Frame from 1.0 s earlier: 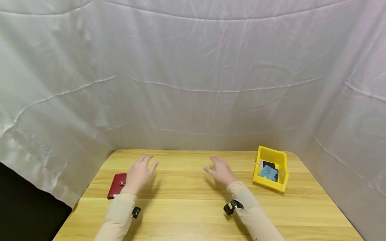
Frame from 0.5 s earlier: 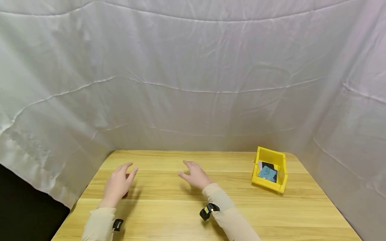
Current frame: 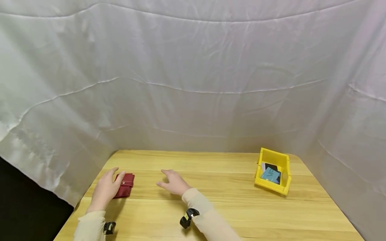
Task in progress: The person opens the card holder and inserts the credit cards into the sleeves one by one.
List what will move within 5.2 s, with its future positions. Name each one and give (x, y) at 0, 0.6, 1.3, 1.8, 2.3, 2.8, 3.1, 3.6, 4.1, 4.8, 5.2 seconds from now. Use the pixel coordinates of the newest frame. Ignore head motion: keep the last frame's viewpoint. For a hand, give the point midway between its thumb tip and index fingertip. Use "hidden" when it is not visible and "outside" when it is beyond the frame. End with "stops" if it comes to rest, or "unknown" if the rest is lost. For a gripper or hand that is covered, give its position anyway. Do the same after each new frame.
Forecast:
red card holder: (123, 185) (123, 186) (127, 185) (135, 186) (150, 185) (170, 186) (181, 185) (195, 186) (205, 188) stops
left hand: (122, 170) (119, 180) (121, 183) (128, 184) (145, 184) (164, 184) (176, 183) (190, 184) (201, 185) (203, 183) (203, 186)
right hand: (161, 176) (138, 189) (134, 194) (140, 195) (158, 197) (177, 198) (189, 198) (204, 199) (215, 201) (214, 188) (209, 186)

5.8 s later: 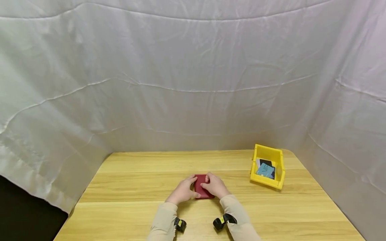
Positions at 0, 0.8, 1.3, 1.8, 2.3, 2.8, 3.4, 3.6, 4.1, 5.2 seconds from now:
right hand: (205, 183) (212, 184) (225, 184) (221, 181) (213, 182) (213, 186) stops

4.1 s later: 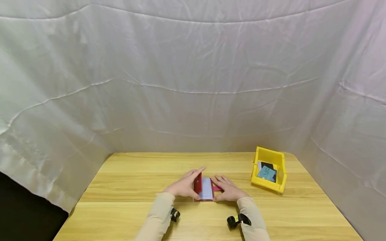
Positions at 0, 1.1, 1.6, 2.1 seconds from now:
red card holder: (204, 188) (195, 189) stops
left hand: (204, 182) (182, 189) stops

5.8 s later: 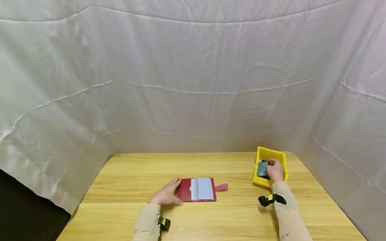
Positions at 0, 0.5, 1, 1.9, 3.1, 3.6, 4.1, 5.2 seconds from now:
light blue VIP card: (262, 169) (263, 168) (264, 165) (254, 161) (211, 174) (207, 177) (205, 177) (202, 178)
left hand: (183, 191) (183, 191) (183, 191) (183, 191) (183, 192) (185, 190) (191, 173) (197, 176)
right hand: (269, 163) (269, 165) (271, 162) (261, 158) (217, 172) (213, 175) (212, 174) (209, 174)

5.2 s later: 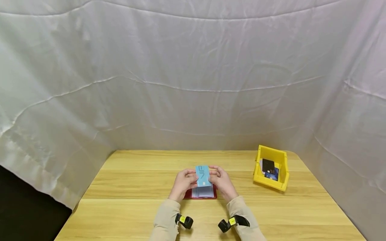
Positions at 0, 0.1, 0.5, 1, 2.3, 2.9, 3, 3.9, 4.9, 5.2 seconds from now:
light blue VIP card: (203, 176) (202, 176) (197, 174) (192, 181) (194, 185) (196, 186) (197, 186) (204, 186) (204, 183) (204, 183)
left hand: (198, 174) (198, 174) (192, 172) (188, 178) (190, 182) (192, 183) (193, 182) (200, 184) (206, 189) (207, 189)
right hand: (210, 172) (211, 171) (214, 177) (215, 187) stops

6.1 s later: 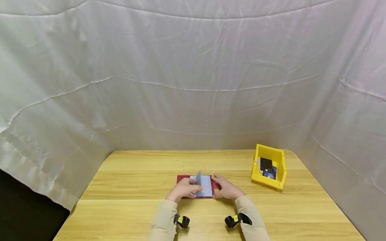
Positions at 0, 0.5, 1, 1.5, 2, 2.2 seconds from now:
light blue VIP card: (198, 181) (191, 183) (186, 185) stops
left hand: (201, 184) (191, 185) (182, 182) (183, 181) (183, 187) (183, 187)

